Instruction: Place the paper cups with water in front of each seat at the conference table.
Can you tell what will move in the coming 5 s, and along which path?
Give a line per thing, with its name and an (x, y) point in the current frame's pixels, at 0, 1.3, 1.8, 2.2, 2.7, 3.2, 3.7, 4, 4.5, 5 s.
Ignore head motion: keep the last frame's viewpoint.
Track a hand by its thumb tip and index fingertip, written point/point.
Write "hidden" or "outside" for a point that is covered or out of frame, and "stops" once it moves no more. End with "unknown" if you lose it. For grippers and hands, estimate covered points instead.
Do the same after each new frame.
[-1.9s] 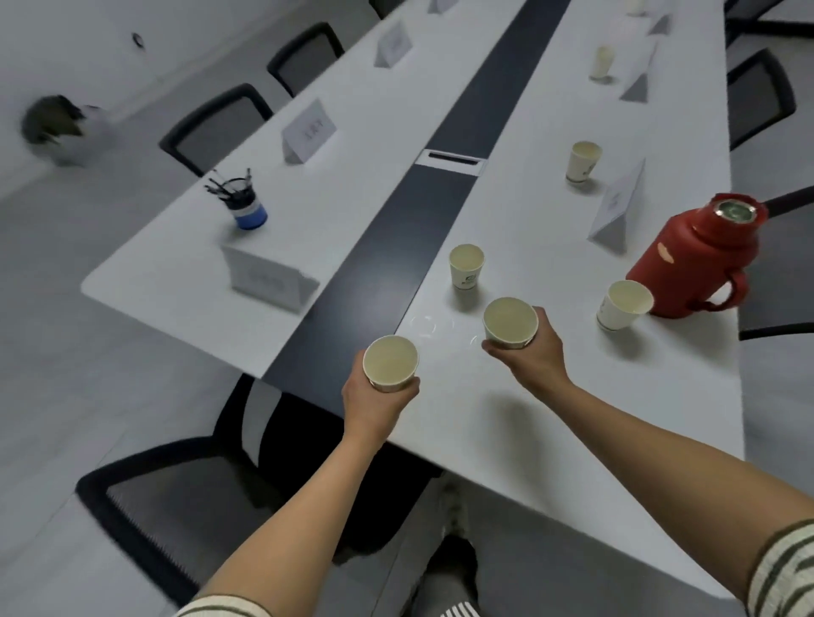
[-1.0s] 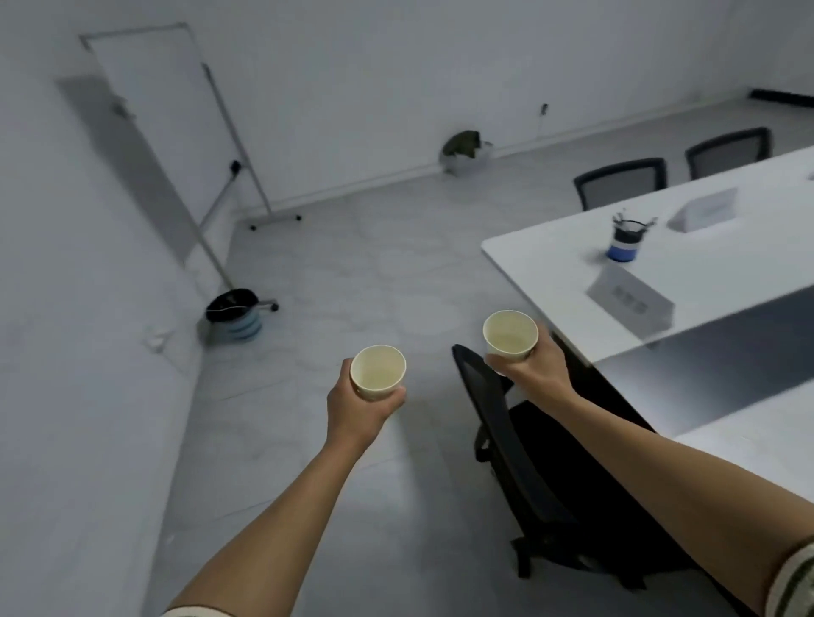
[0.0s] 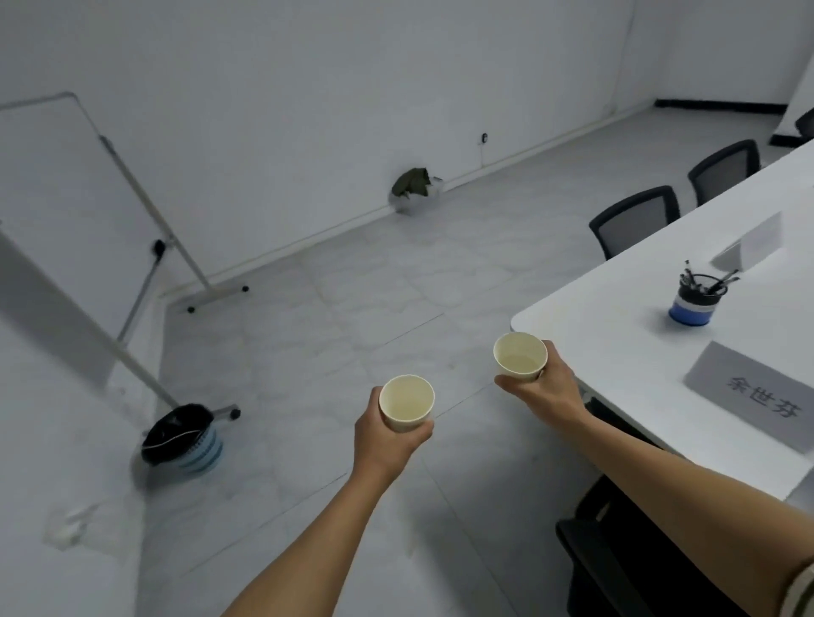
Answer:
white paper cup: (520, 357) (811, 309) outside outside stops
white paper cup: (406, 403) (632, 257) (657, 275) (658, 270) (611, 212) (537, 168) (585, 144) (633, 132) (711, 128) (781, 142)
left hand: (436, 424)/(406, 398) (635, 268)/(635, 250) (661, 283)/(664, 266) (662, 276)/(664, 262) (611, 221)/(614, 206) (536, 174)/(537, 161) (584, 150)/(586, 139) (630, 138)/(636, 128) (697, 132)/(720, 122) (761, 148)/(794, 133)
right hand: (496, 379)/(521, 349) (776, 294)/outside (792, 338)/outside (780, 349)/outside (749, 240)/(768, 243) (624, 195)/(634, 196) (657, 190)/(667, 193) (691, 188)/(702, 192) (695, 218)/(703, 226) (699, 253)/(709, 265)

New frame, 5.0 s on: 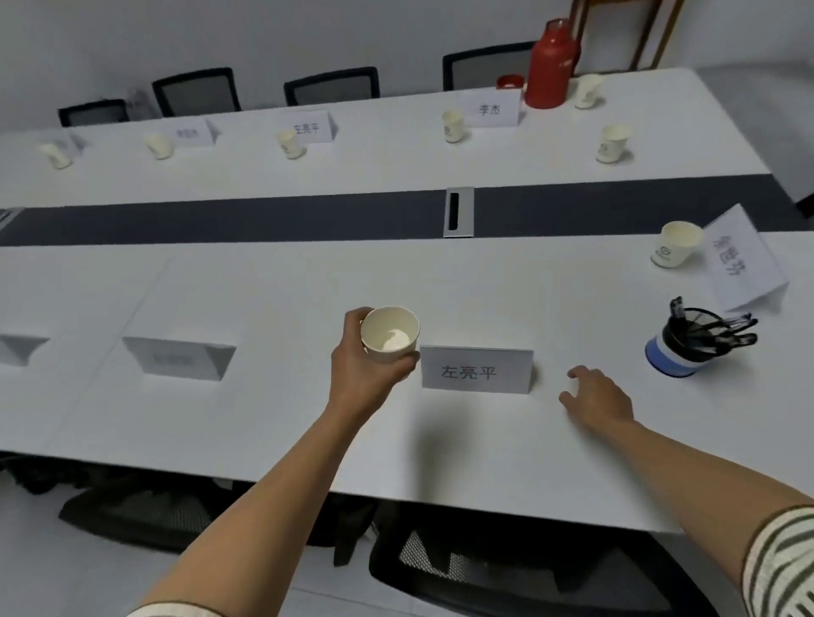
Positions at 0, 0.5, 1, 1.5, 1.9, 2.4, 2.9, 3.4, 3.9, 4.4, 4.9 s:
white paper cup: (389, 335) (433, 290) (451, 306) (449, 307) (456, 308) stops
left hand: (414, 357)/(380, 317) (453, 299)/(427, 273) (463, 318)/(446, 292) (454, 321)/(444, 284) (479, 311)/(474, 297) outside/(811, 600) outside outside outside outside outside
right hand: (565, 394)/(572, 376) (554, 391)/(563, 374) (553, 391)/(564, 371) (551, 390)/(563, 372) (596, 420)/(602, 413) outside outside unknown

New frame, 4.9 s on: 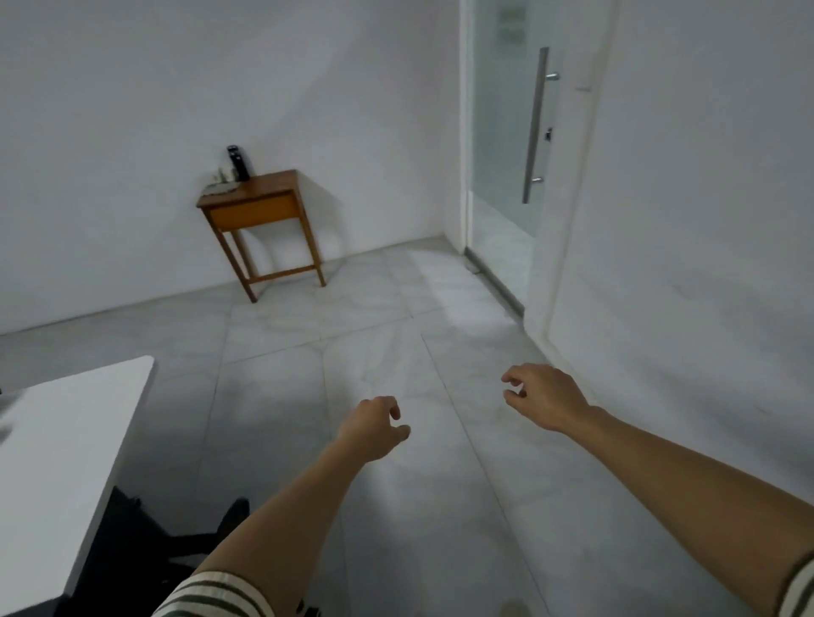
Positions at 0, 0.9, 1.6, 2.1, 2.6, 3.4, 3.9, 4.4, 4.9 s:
white paper cup: outside outside outside outside outside outside (53, 439) (242, 399) (478, 447)
white paper cup: outside outside outside outside outside outside (8, 396) (112, 413) (293, 504)
left hand: (410, 429)/(396, 421) (245, 294)/(236, 299) (100, 354)/(92, 360) outside outside outside (59, 413)/(44, 432) (222, 381)/(237, 389) (434, 428)/(478, 438)
right hand: (506, 392)/(505, 381) (289, 254)/(287, 255) (115, 303)/(108, 308) (14, 380)/outside outside outside (34, 400)/outside (149, 408)/(100, 427) (329, 486)/(289, 525)

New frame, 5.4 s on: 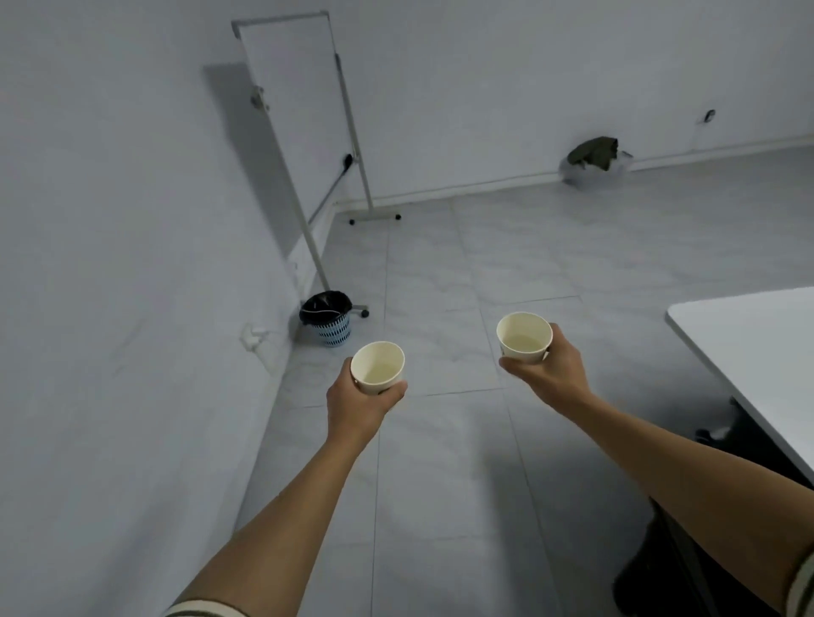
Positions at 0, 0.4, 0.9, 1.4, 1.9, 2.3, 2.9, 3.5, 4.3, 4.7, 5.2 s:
white paper cup: (378, 368) (409, 263) (458, 176) (528, 137) (603, 112) (687, 91) outside outside outside outside outside
white paper cup: (524, 338) (518, 245) (549, 182) (605, 141) (674, 125) (758, 111) outside outside outside outside outside
left hand: (406, 384)/(375, 360) (430, 269)/(409, 255) (469, 182)/(457, 172) (537, 142)/(529, 133) (608, 114)/(603, 112) (689, 93)/(687, 92) outside outside outside outside outside
right hand: (502, 362)/(527, 334) (500, 259)/(520, 241) (530, 189)/(551, 179) (586, 145)/(606, 139) (654, 127)/(675, 122) (734, 112)/(758, 108) outside outside outside outside outside

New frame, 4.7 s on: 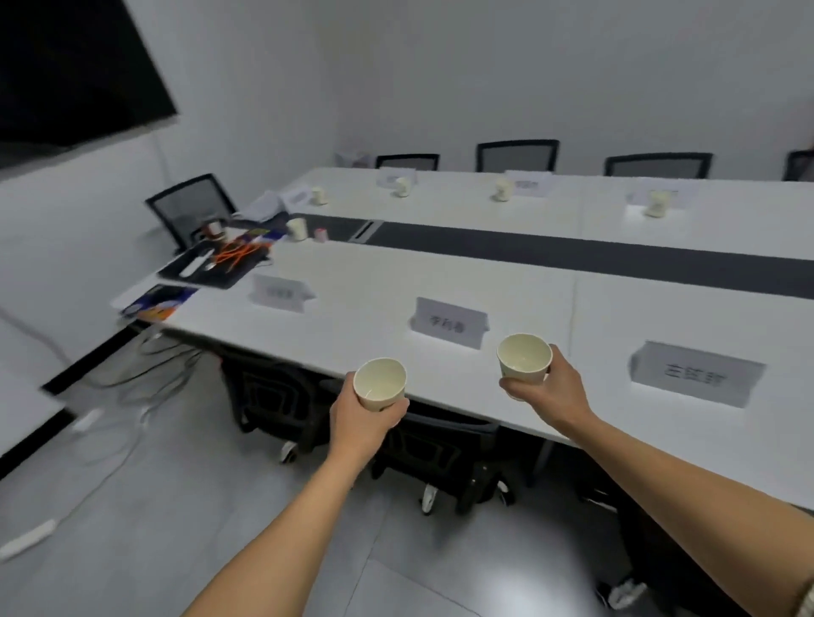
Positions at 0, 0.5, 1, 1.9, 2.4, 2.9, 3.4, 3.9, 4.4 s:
white paper cup: (379, 384) (509, 307) (562, 286) (560, 273) (484, 247) (461, 274) (461, 285) stops
white paper cup: (524, 361) (638, 326) (692, 298) (672, 317) stops
left hand: (409, 403)/(383, 381) (536, 310)/(515, 293) (589, 286)/(568, 270) (584, 275)/(564, 255) (504, 248)/(483, 232) (473, 275)/(457, 261) (467, 286)/(456, 269) (436, 275)/(430, 270) (357, 297)/(352, 295)
right hand: (503, 383)/(527, 355) (617, 327)/(646, 312) (678, 290)/(706, 278) (660, 303)/(680, 280) (566, 293)/(570, 284) (523, 319)/(533, 313) (523, 327)/(535, 318) (526, 327)/(534, 329) (448, 285)/(451, 285)

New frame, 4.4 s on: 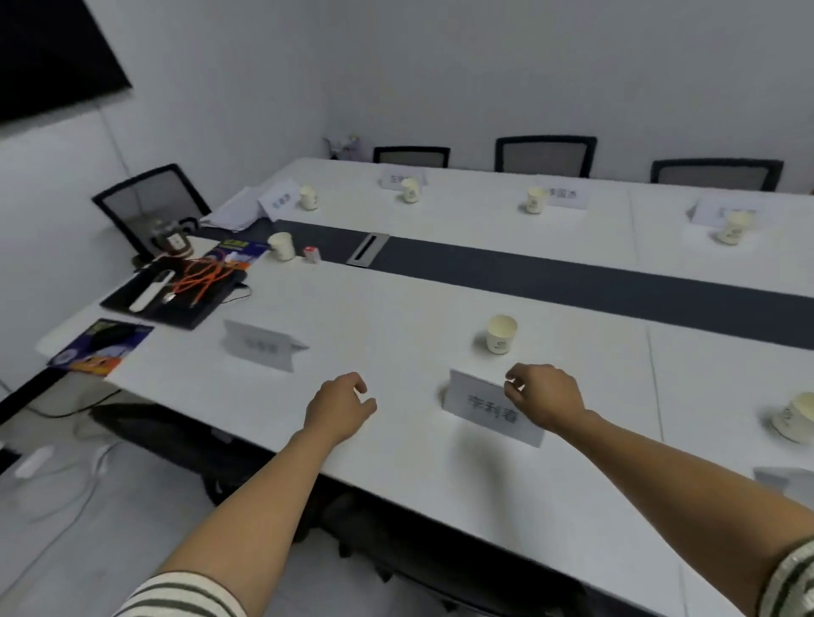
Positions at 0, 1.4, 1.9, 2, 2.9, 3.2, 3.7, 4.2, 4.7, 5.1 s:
white paper cup: (282, 246) (282, 246) (282, 246) (282, 246) (284, 247) (294, 265) (299, 289) stops
left hand: (372, 400)/(364, 392) (191, 326)/(191, 324) (230, 325)/(239, 320) (232, 326)/(242, 318) (234, 328)/(242, 317) (233, 326)/(241, 318) (234, 325)/(241, 318) (218, 338)/(225, 333) (197, 352)/(208, 348) (262, 406)/(283, 395)
right hand: (507, 380)/(507, 374) (269, 278)/(279, 276) (267, 262)/(285, 255) (265, 259)/(286, 249) (271, 249)/(292, 239) (279, 269)/(302, 256) (284, 293)/(308, 279) (288, 291)/(311, 284) (272, 352)/(288, 351) (316, 512)/(346, 510)

